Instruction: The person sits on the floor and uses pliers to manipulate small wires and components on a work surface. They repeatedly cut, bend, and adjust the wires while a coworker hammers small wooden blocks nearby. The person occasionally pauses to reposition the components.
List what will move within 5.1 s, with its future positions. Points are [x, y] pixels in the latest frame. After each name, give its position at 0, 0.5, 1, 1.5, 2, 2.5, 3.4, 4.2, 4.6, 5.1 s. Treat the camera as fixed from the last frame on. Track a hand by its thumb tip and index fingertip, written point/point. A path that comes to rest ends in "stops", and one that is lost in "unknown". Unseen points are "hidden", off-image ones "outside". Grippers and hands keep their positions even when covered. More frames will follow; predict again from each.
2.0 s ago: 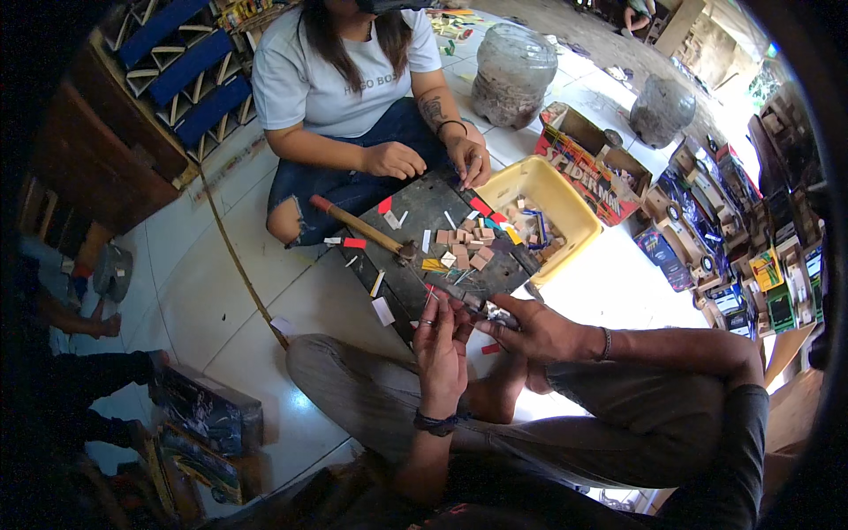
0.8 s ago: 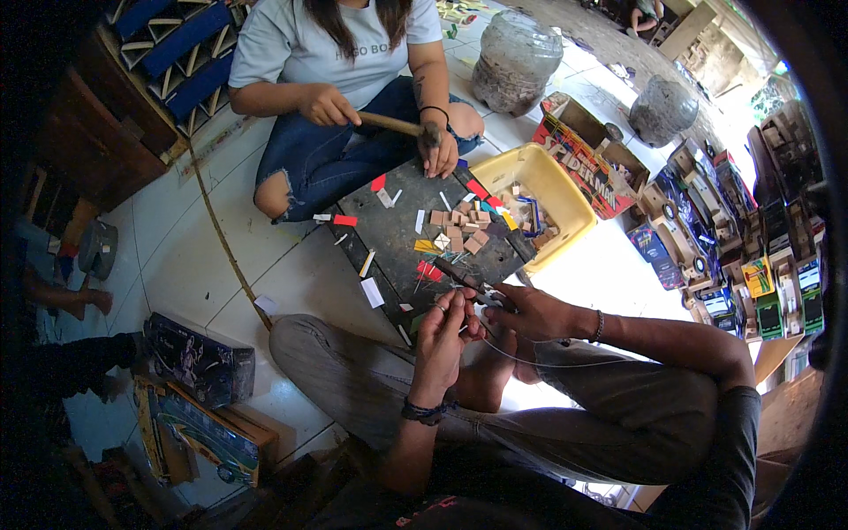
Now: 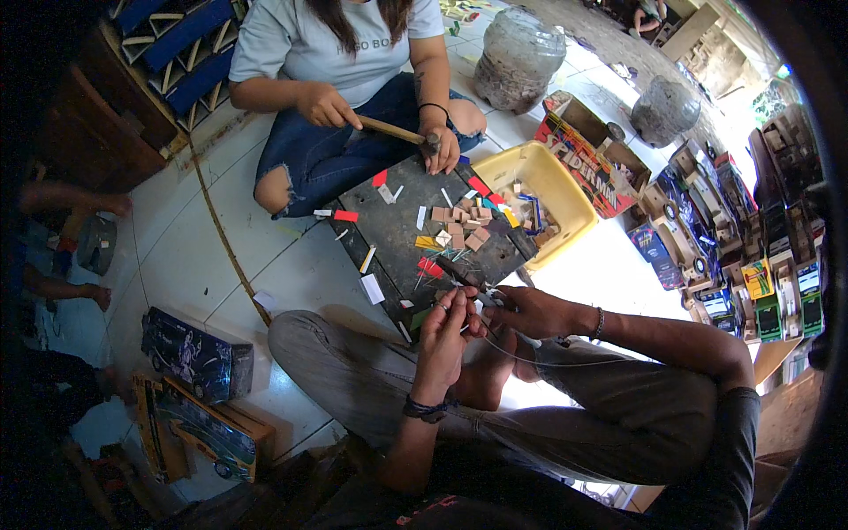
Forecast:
metal snips with white handles: [481, 288] [482, 291] [483, 290] [493, 269] [476, 307] [486, 269] [493, 288] stops
long thin wire: [510, 354] [511, 353] [512, 348] [511, 336] [510, 335] [508, 335] [518, 348] stops
left hand: [462, 296]/[475, 292] [461, 297]/[475, 295] [462, 298]/[475, 294] [447, 294]/[457, 282] [405, 277]/[402, 254] [454, 292]/[462, 276] [473, 299]/[485, 292] [476, 301]/[489, 297] stops
right hand: [489, 313]/[494, 308] [486, 313]/[499, 316] [491, 309]/[502, 301] [504, 294]/[507, 282] [498, 333]/[489, 313] [496, 294]/[493, 281] [503, 313]/[495, 291] [502, 314]/[501, 299] [502, 313]/[505, 301] [501, 312]/[509, 301]

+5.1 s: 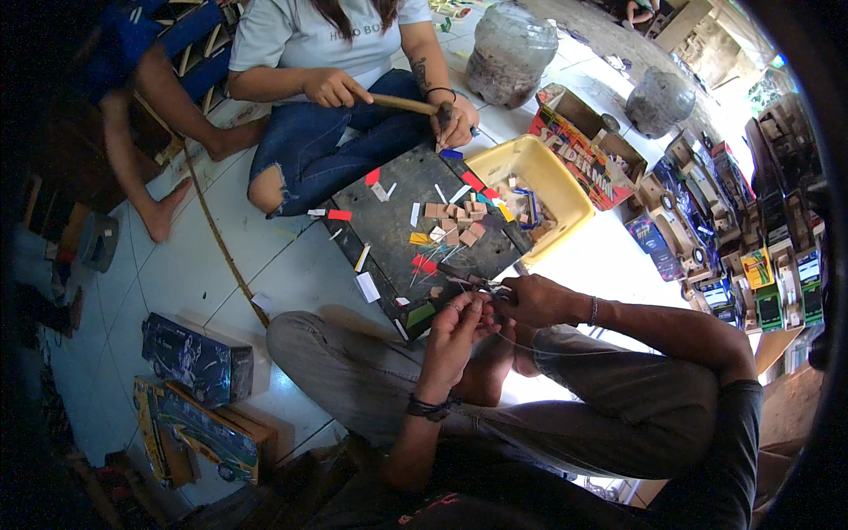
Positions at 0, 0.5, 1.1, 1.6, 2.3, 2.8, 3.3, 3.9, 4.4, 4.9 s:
metal snips with white handles: [486, 286] [485, 282] [494, 270] [488, 282] [499, 288] [494, 287] [489, 290] [481, 292] [481, 279] [487, 283]
long thin wire: [518, 343] [519, 341] [512, 325] [500, 316] [516, 327] stops
left hand: [476, 303]/[488, 297] [477, 303]/[489, 297] [467, 295]/[477, 285] [462, 295]/[457, 272] [486, 306]/[490, 296] [488, 307]/[493, 300] [485, 305]/[490, 302] [484, 309]/[490, 308] [477, 303]/[482, 296] [478, 303]/[483, 295]
right hand: [498, 308]/[506, 296] [502, 299]/[514, 283] [500, 290]/[503, 272] [497, 318]/[497, 305] [514, 312]/[502, 296] [512, 311]/[505, 296] [503, 312]/[506, 302] [497, 312]/[499, 295] [509, 288]/[511, 265] [494, 298]/[513, 307]

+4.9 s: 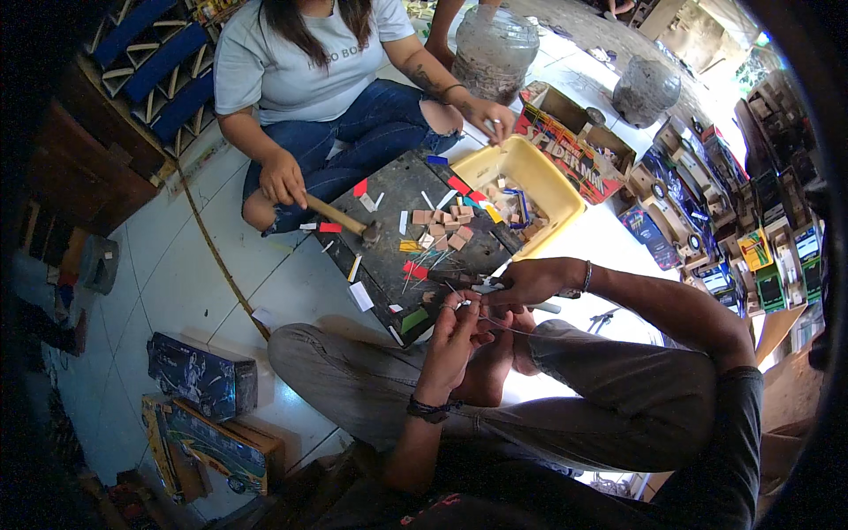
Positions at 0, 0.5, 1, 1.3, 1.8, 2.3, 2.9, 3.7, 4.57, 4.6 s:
metal snips with white handles: [478, 285] [476, 258] [522, 238] [467, 360] [477, 369] [490, 232] [487, 265] [481, 272] stops
long thin wire: [511, 330] [510, 326] hidden hidden hidden [515, 347] [517, 336] stops
left hand: [471, 305]/[476, 297] [462, 299]/[472, 279] [447, 308]/[477, 313] [435, 307]/[443, 295] [443, 315]/[464, 319] [443, 306]/[452, 295] [458, 301]/[451, 277] [469, 303]/[463, 280] stops
right hand: [486, 300]/[507, 307] [491, 277]/[506, 279] [633, 438]/[524, 384] outside/[507, 464] outside/[498, 513] [505, 282]/[489, 250] [508, 290]/[504, 266] [505, 295]/[493, 271] [510, 303]/[495, 279] [511, 304]/[494, 278]

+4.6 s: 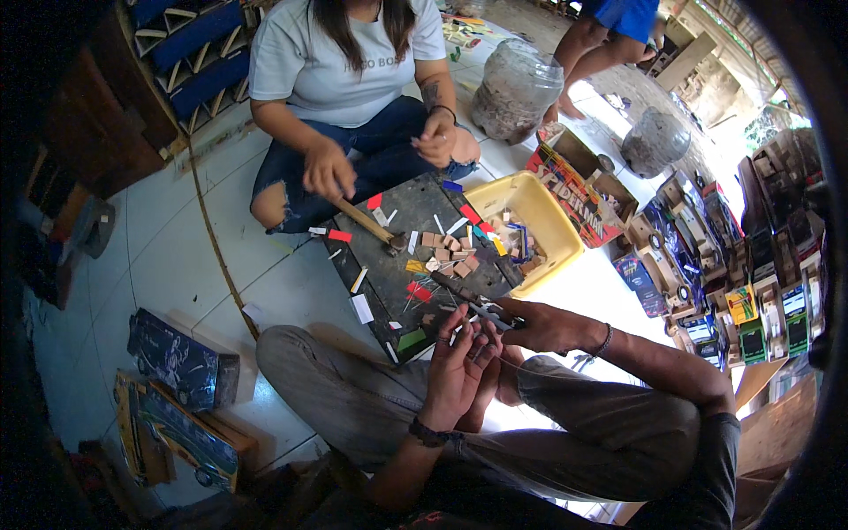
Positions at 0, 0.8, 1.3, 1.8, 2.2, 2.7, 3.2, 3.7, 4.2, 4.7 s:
right hand: [507, 335]/[492, 308] [498, 335]/[500, 312] [497, 337]/[503, 327] [493, 337]/[504, 328] [491, 338]/[497, 329] [493, 334]/[501, 328] [487, 332]/[504, 319] [494, 327]/[497, 318] [504, 336]/[504, 329] [499, 340]/[500, 331]

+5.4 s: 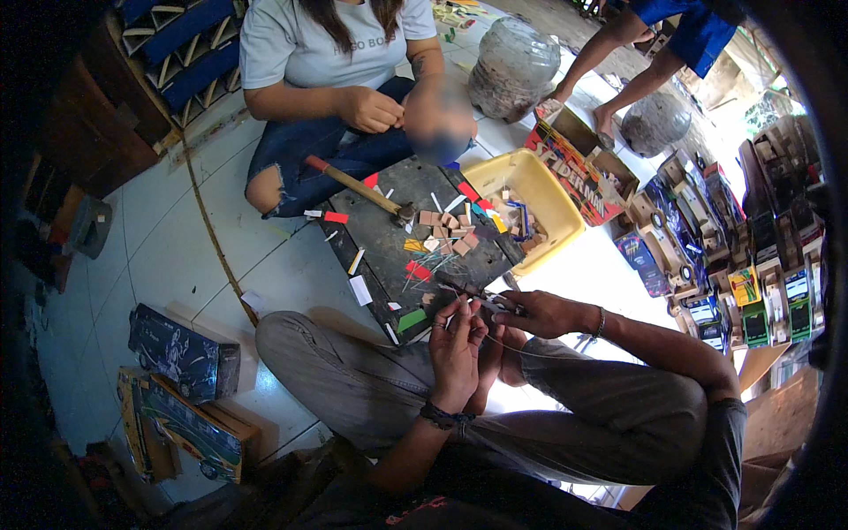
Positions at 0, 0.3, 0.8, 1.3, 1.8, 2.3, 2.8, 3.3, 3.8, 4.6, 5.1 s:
metal snips with white handles: [486, 298] [484, 296] [483, 299] [478, 288] [469, 280] [487, 269] [494, 292] [487, 293] [488, 295] [489, 292] [484, 298]
left hand: [463, 309]/[462, 301] [462, 310]/[461, 300] [460, 309]/[462, 299] [463, 309]/[458, 294] [476, 314]/[454, 287] [492, 317]/[480, 289] [466, 307]/[475, 292] [467, 304]/[479, 300] [468, 304]/[480, 301] [478, 314]/[466, 296] [476, 315]/[462, 297]
right hand: [501, 322]/[499, 307] [501, 320]/[501, 311] [496, 323]/[496, 310] [496, 308]/[503, 286] [491, 304]/[483, 279] [505, 296]/[500, 274] [512, 315]/[503, 294] [510, 314]/[497, 293] [512, 315]/[500, 298] [506, 314]/[510, 304] [500, 322]/[506, 312]

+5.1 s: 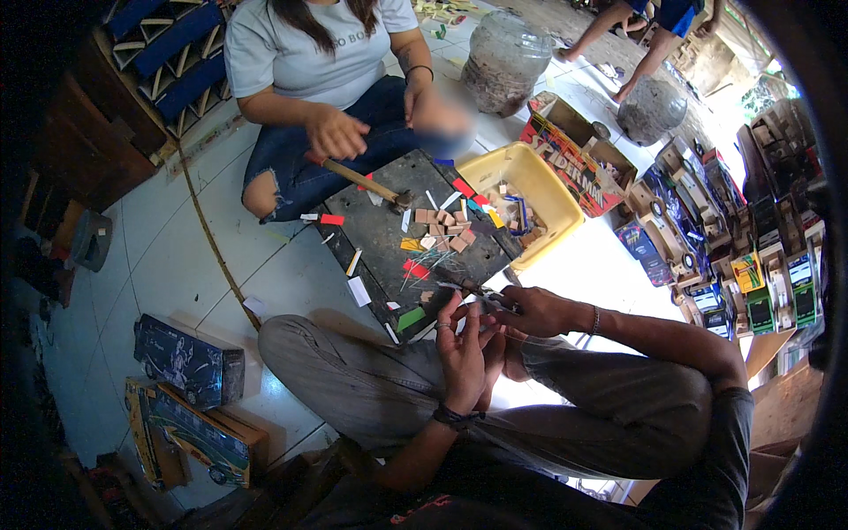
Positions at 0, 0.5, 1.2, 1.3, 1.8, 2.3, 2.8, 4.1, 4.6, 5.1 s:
metal snips with white handles: [484, 294] [476, 290] [471, 271] [478, 272] [500, 288] [497, 291] [491, 288] [477, 283] [489, 261] [497, 282]
left hand: [476, 311]/[461, 294] [473, 314]/[456, 295] [480, 316]/[474, 297] [481, 315]/[473, 291] [481, 313]/[485, 293] [479, 309]/[487, 299] [478, 309]/[489, 300] [477, 310]/[480, 299] [509, 321]/[506, 303] [470, 308]/[466, 292]
right hand: [500, 317]/[506, 307] [490, 313]/[505, 299] [497, 288]/[490, 271] [495, 293]/[487, 269] [517, 307]/[521, 303] [518, 310]/[515, 299] [513, 308]/[508, 300] [500, 299]/[510, 281] [501, 286]/[500, 266] [512, 300]/[508, 282]

